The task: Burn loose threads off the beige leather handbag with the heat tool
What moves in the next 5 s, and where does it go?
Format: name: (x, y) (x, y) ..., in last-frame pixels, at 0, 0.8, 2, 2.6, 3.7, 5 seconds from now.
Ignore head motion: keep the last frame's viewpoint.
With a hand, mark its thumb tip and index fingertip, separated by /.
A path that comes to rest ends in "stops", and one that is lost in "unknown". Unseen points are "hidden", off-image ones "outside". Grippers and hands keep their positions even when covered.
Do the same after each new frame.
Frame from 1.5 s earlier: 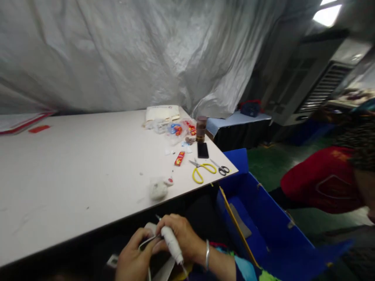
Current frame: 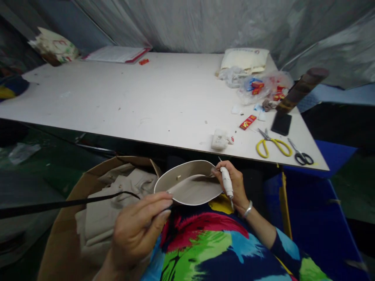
beige leather handbag: (187, 186) (197, 183) (193, 184) (185, 202) (204, 189) (199, 198)
white pen-shaped heat tool: (227, 182) (226, 179) (228, 185) (229, 188) (245, 153) (246, 159)
left hand: (165, 208)/(172, 203) (195, 210)/(199, 205) (187, 210)/(193, 208) (209, 176)/(221, 167) (217, 166)/(215, 167) (218, 169)/(217, 169)
right hand: (214, 170)/(217, 171) (217, 168)/(217, 168) (220, 173)/(218, 174) (218, 171)/(217, 172) (230, 143)/(231, 144) (228, 156)/(227, 162)

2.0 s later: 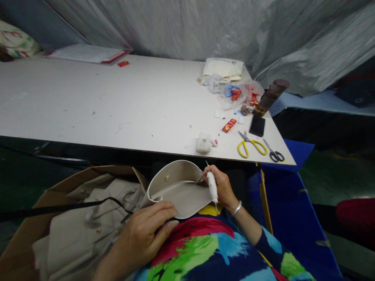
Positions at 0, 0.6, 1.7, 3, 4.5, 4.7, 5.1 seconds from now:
beige leather handbag: (178, 191) (170, 211) (190, 195) (185, 204) (204, 184) (198, 185) (186, 201)
white pen-shaped heat tool: (213, 187) (214, 190) (227, 155) (228, 161) (223, 176) (210, 181) (210, 182)
left hand: (172, 220)/(177, 216) (194, 181)/(205, 170) (202, 170)/(201, 171) (203, 172)/(202, 173) (204, 171)/(200, 175) (202, 171)/(199, 173) (200, 173)/(199, 174)
right hand: (205, 176)/(203, 177) (203, 175)/(201, 176) (213, 147)/(214, 148) (211, 160)/(211, 165) (212, 165)/(206, 162) (197, 174)/(199, 170) (198, 176)/(201, 172)

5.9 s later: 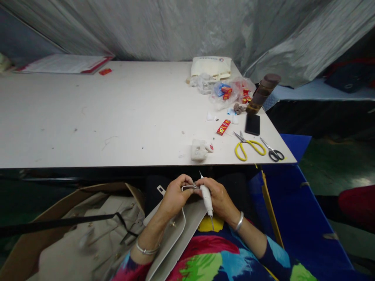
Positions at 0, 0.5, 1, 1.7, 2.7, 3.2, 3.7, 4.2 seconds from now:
beige leather handbag: (180, 230) (177, 233) (171, 207) (175, 203) (174, 203) (176, 205) (178, 205) (179, 206)
white pen-shaped heat tool: (207, 200) (208, 201) (208, 194) (211, 198) (211, 198) (218, 197) (228, 194) (229, 195)
left hand: (195, 190)/(193, 186) (188, 186)/(187, 181) (128, 236)/(130, 237) (176, 228)/(177, 226) (174, 233)/(176, 230) (175, 234)/(177, 234) (170, 233)/(173, 233) (170, 232)/(173, 234)
right hand: (196, 191)/(195, 188) (198, 193)/(196, 190) (201, 188)/(201, 188) (203, 192)/(203, 192) (202, 192)/(202, 191) (205, 189)/(206, 188) (210, 187)/(212, 185) (211, 186)/(214, 186)

